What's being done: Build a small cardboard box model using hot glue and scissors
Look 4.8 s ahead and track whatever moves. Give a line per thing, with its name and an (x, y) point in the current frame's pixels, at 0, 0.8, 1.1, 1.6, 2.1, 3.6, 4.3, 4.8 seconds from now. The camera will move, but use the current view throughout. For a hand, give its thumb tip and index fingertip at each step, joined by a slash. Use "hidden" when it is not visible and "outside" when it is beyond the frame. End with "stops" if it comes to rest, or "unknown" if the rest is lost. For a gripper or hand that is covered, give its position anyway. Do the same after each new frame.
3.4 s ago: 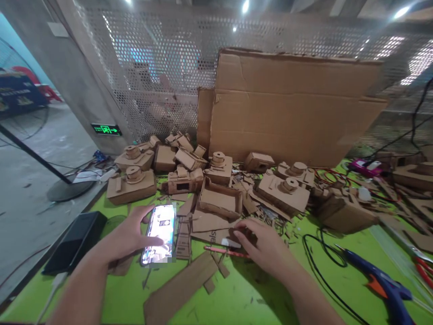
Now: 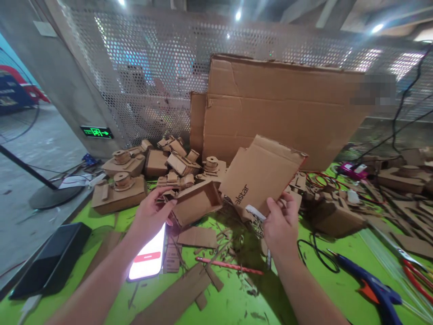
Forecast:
small open cardboard box: (196, 203) (151, 181) (172, 186) (187, 206) (197, 237) (215, 220) (212, 221) (203, 209)
flat cardboard sheet printed 'alstar': (260, 179) (255, 181) (253, 181) (223, 191) (216, 197) (253, 209) (244, 200) (213, 239)
left hand: (177, 201)/(174, 189) (157, 199)/(167, 191) (151, 190)/(155, 187) (187, 206)/(187, 194) (195, 235)/(193, 203) (182, 216)/(184, 195) (196, 227)/(190, 204) (189, 206)/(186, 198)
right hand: (270, 198)/(277, 191) (266, 200)/(274, 195) (265, 201)/(274, 196) (239, 209)/(242, 201) (224, 219)/(224, 210) (239, 220)/(248, 188) (233, 225)/(244, 191) (237, 212)/(236, 193)

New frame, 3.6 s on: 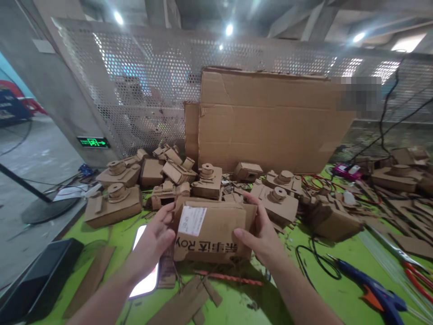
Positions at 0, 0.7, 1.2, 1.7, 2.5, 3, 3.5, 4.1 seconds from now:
small open cardboard box: (211, 230) (208, 232) (199, 219) (201, 224) (204, 225) (205, 225) (209, 223) (214, 215)
flat cardboard sheet printed 'alstar': (248, 218) (240, 209) (209, 251) (215, 250) (235, 200) (235, 200) (241, 198) (203, 246)
left hand: (176, 227)/(180, 205) (192, 238)/(186, 214) (184, 216)/(182, 207) unknown
right hand: (235, 230)/(244, 195) (229, 235)/(240, 198) (233, 221)/(232, 201) (228, 227)/(230, 208) (228, 231)/(233, 205) unknown

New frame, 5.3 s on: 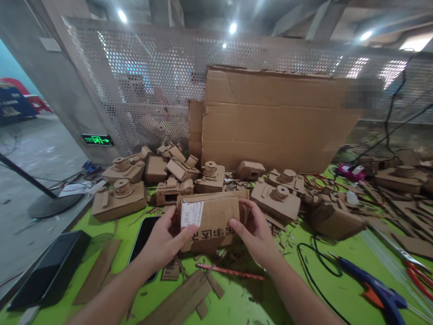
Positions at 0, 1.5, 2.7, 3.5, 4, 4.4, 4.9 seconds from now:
small open cardboard box: (210, 219) (207, 213) (200, 238) (206, 216) (202, 212) (201, 214) (203, 215)
flat cardboard sheet printed 'alstar': (237, 197) (222, 243) (229, 247) (208, 178) (204, 177) stops
left hand: (197, 224)/(192, 209) (198, 221)/(197, 211) (195, 239)/(202, 227) (197, 219)/(199, 216) (194, 216)/(197, 214) (190, 212)/(195, 211) (189, 212)/(193, 210)
right hand: (232, 219)/(236, 204) (235, 213)/(247, 197) (237, 217)/(241, 197) (231, 216)/(225, 213) (219, 239)/(215, 226) (218, 245)/(215, 230) (217, 251)/(220, 237)

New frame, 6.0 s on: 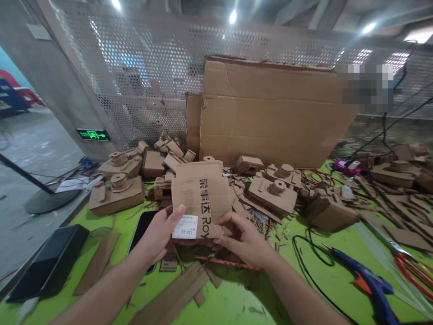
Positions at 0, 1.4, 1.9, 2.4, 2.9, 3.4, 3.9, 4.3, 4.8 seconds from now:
small open cardboard box: (200, 209) (196, 216) (196, 215) (200, 208) (199, 206) (197, 205) (197, 203) (203, 199) (204, 197)
flat cardboard sheet printed 'alstar': (201, 168) (203, 169) (200, 168) (197, 164) (195, 167) (191, 172) (190, 169) (191, 166) (181, 170)
left hand: (191, 206)/(191, 206) (183, 219)/(171, 187) (181, 214)/(173, 188) (184, 208)/(183, 197) (189, 210)/(189, 204) (187, 208)/(192, 206) (182, 206)/(194, 206) (191, 211)/(198, 220) (195, 219)/(198, 233)
right hand: (216, 239)/(218, 227) (216, 243)/(213, 209) (215, 243)/(213, 208) (221, 229)/(219, 204) (224, 223)/(219, 219) (221, 222)/(219, 219) (225, 217)/(223, 212) (232, 210)/(231, 206) (235, 207)/(235, 203)

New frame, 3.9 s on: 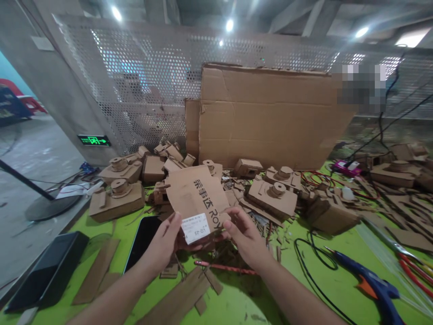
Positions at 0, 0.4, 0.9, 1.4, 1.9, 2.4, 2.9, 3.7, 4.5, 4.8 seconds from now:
small open cardboard box: (197, 208) (203, 203) (204, 202) (204, 201) (195, 206) (193, 212) (193, 212) (192, 212) (187, 203) (195, 213)
flat cardboard sheet printed 'alstar': (189, 173) (191, 171) (181, 175) (180, 175) (176, 175) (174, 176) (179, 176) (179, 172) (174, 178) (188, 177)
left hand: (182, 210)/(194, 210) (191, 215)/(198, 224) (195, 224)/(199, 238) (201, 228)/(197, 224) (174, 211)/(188, 211) (185, 217)/(184, 206) (185, 214)/(187, 207) (188, 217)/(186, 207) (179, 204)/(186, 202) (189, 211)/(192, 208)
right hand: (226, 221)/(224, 216) (232, 214)/(231, 210) (235, 211)/(235, 207) (233, 213)/(232, 208) (227, 220)/(226, 213) (222, 228)/(221, 220) (222, 227)/(221, 219) (217, 236)/(216, 218) (238, 209)/(235, 204) (223, 234)/(219, 215)

